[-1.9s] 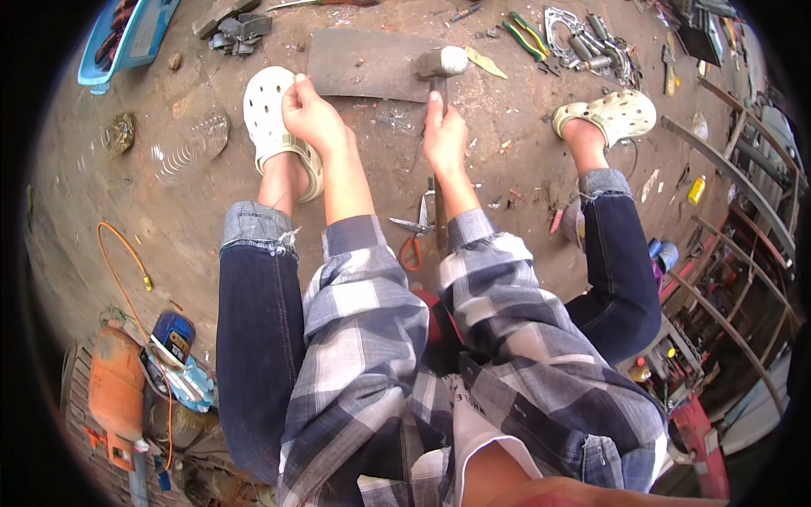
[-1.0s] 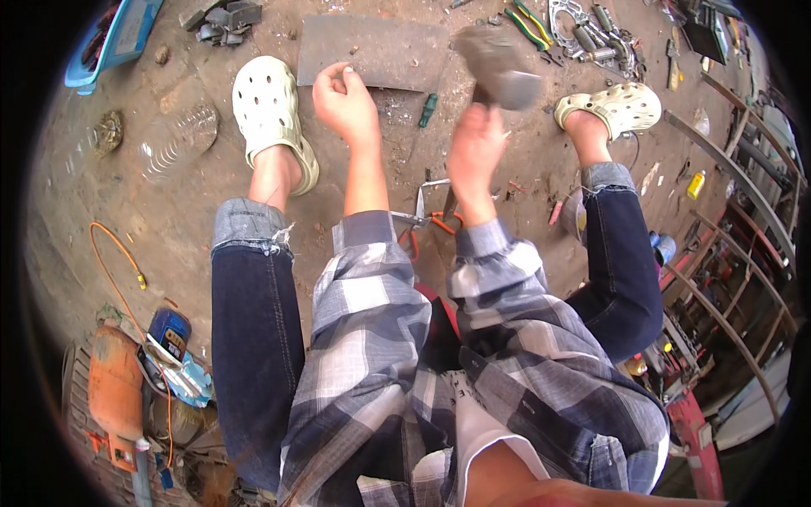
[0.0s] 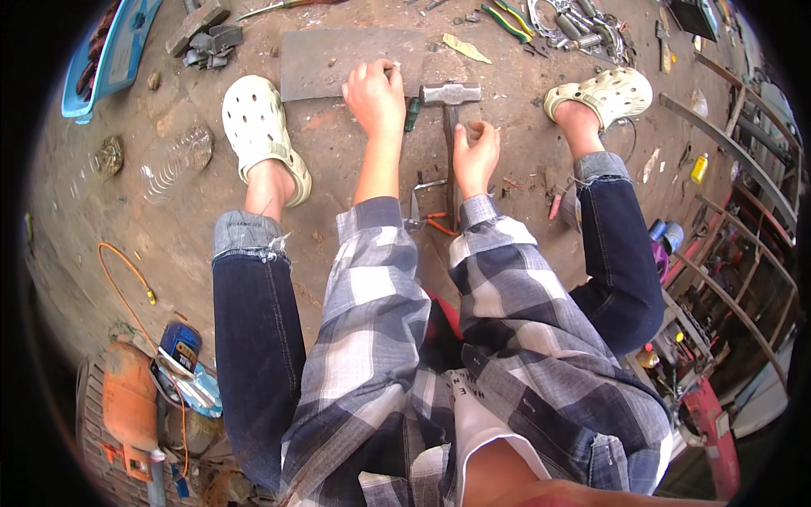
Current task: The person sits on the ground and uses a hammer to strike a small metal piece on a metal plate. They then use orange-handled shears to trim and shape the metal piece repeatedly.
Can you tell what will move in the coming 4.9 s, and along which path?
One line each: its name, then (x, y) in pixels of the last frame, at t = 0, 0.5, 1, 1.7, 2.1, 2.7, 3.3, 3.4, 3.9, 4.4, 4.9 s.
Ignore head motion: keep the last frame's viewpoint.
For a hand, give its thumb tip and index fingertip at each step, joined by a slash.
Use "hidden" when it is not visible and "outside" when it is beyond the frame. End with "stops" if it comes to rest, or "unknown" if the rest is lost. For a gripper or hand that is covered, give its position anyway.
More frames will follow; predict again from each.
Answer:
small brass-colored metal piece: (392, 67) (427, 69) (542, 194) (565, 438) (557, 458) (560, 453) stops
left hand: (394, 71)/(389, 70) (423, 75)/(420, 68) (523, 192)/(526, 185) (554, 431)/(554, 444) (544, 463)/(549, 453) (547, 461)/(554, 449) (539, 442)/(544, 441) (541, 441)/(547, 442) (539, 442)/(548, 463) (537, 427)/(545, 455) (539, 437)/(542, 453)
right hand: (461, 125)/(476, 124) (436, 71)/(434, 60) (566, 216)/(562, 185) (576, 445)/(576, 429) (566, 463)/(566, 452) (571, 456)/(569, 447) (566, 450)/(578, 447) (565, 453)/(577, 450) (564, 461)/(574, 449) stops

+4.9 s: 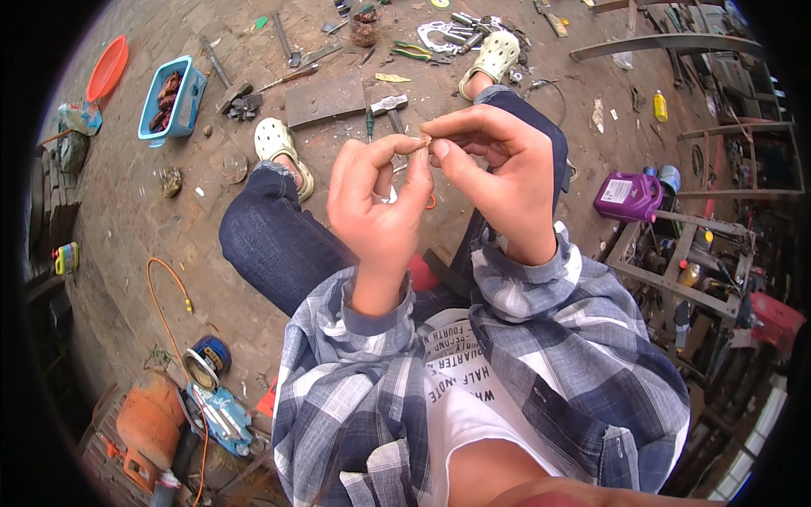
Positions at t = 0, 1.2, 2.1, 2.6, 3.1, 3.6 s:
orange-handled shears: (395, 198) (395, 198) (405, 212) (409, 212) stops
small brass-colored metal piece: (428, 142) (423, 140) (277, 162) (277, 165) stops
left hand: (419, 153)/(411, 143) (405, 145)/(418, 132) (274, 162)/(283, 163) (274, 165)/(284, 174) (273, 168)/(282, 175) (274, 175)/(279, 165)
right hand: (438, 146)/(431, 128) (437, 142)/(427, 125) (407, 219)/(419, 201) (401, 224)/(421, 203) (402, 225)/(425, 213) (414, 227)/(427, 215)

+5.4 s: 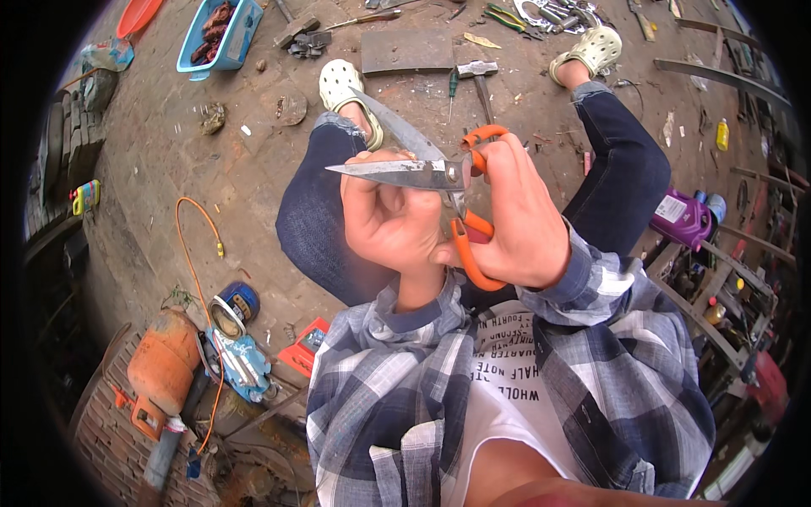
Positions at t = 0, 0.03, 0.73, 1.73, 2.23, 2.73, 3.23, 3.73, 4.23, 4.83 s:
orange-handled shears: (454, 175) (454, 175) (453, 174) (456, 172) (499, 168) (488, 179) (497, 183) (507, 189) (532, 206) (554, 138)
small brass-colored metal piece: hidden hidden hidden hidden (427, 158) hidden hidden hidden (466, 187) (440, 189)
left hand: (417, 173)/(396, 161) (418, 173)/(397, 160) (415, 171)/(391, 160) (416, 174)/(402, 155) (433, 166)/(420, 154) (450, 174)/(422, 162) (463, 176)/(437, 169) (476, 184)/(448, 171) (469, 187)/(456, 179) (429, 207)/(433, 202)
right hand: (440, 248)/(476, 162) (437, 251)/(478, 168) (442, 241)/(476, 156) (446, 244)/(483, 152) (467, 253)/(489, 151) (476, 260)/(508, 172) (491, 258)/(523, 174) (503, 259)/(532, 177) (515, 251)/(548, 213) (506, 191)/(520, 184)

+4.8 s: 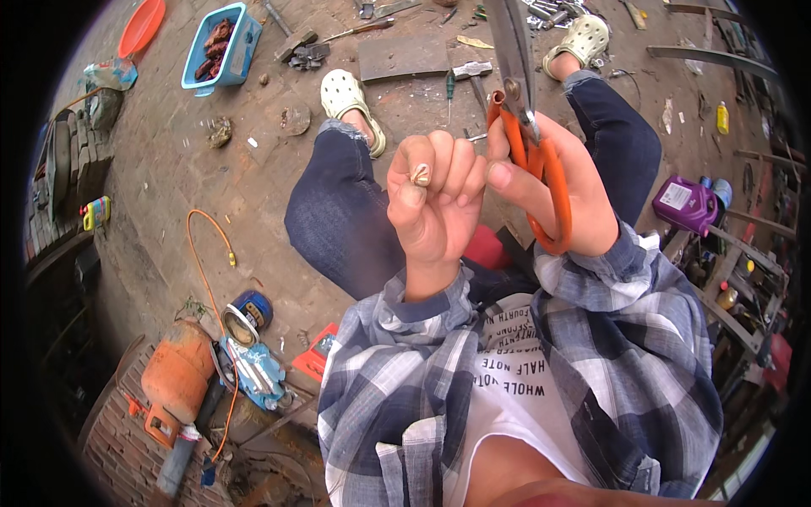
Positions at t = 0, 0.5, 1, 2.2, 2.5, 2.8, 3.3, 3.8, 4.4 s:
orange-handled shears: (525, 117) (509, 135) (530, 109) (630, 93) (650, 99) (647, 95) (631, 85) (629, 85) (624, 89)
small brass-colored metal piece: (421, 175) (446, 181) (476, 175) outside hidden hidden hidden hidden hidden
left hand: (409, 190)/(417, 189) (446, 194)/(441, 187) (479, 184)/(464, 181) outside outside (363, 24)/(360, 25) (374, 77)/(367, 78) (379, 74)/(370, 73) (406, 74)/(401, 73)
right hand: (481, 171)/(497, 165) (485, 186)/(494, 163) (493, 143)/(504, 160) (613, 96)/(610, 114) (632, 106)/(623, 124) (632, 106)/(621, 122) (613, 99)/(609, 117) (612, 98)/(607, 118) (606, 103)/(599, 119)

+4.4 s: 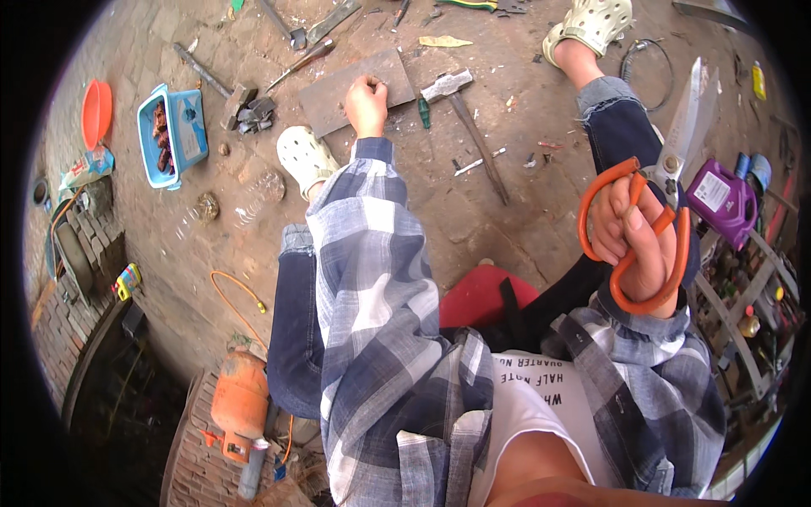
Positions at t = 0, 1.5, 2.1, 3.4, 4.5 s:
orange-handled shears: (667, 171) (619, 169) (643, 151) (653, 153) (642, 164)
thin copper-colored metal piece: (375, 84) (379, 80) (539, 200) (557, 227) (561, 242)
left hand: (379, 85)/(374, 84) (388, 81)/(380, 81) (520, 194)/(516, 189) (531, 229)/(546, 225) (552, 247)/(545, 224)
right hand: (631, 206)/(618, 214) (582, 208)/(578, 223) (562, 218)/(585, 195) (576, 240)/(594, 211) (572, 249)/(589, 217)

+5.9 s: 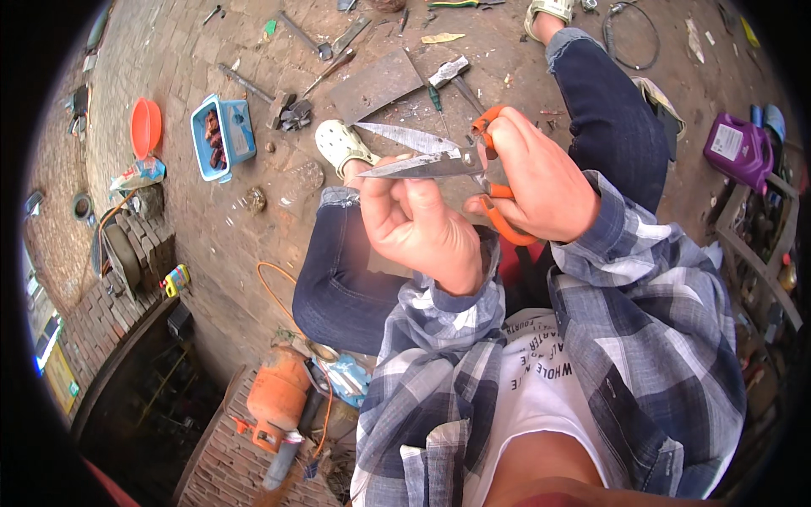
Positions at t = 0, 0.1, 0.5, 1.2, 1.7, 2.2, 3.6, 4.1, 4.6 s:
orange-handled shears: (469, 158) (469, 158) (462, 157) (509, 111) (520, 94) (523, 86) (460, 165) (458, 164) (462, 157)
thin copper-colored metal piece: (413, 175) (413, 175) (403, 152) (457, 153) (475, 156) (472, 157) (423, 180) stops
left hand: (415, 171)/(395, 161) (415, 172)/(395, 159) (396, 158)/(398, 157) (444, 149)/(448, 146) (466, 156)/(469, 155) (461, 162)/(463, 155) (427, 176)/(402, 163) stops
right hand: (476, 204)/(492, 144) (474, 202)/(492, 153) (471, 197)/(488, 144) (465, 164)/(477, 144) (483, 163)/(482, 139) (481, 164)/(490, 131) (462, 204)/(481, 148) stops

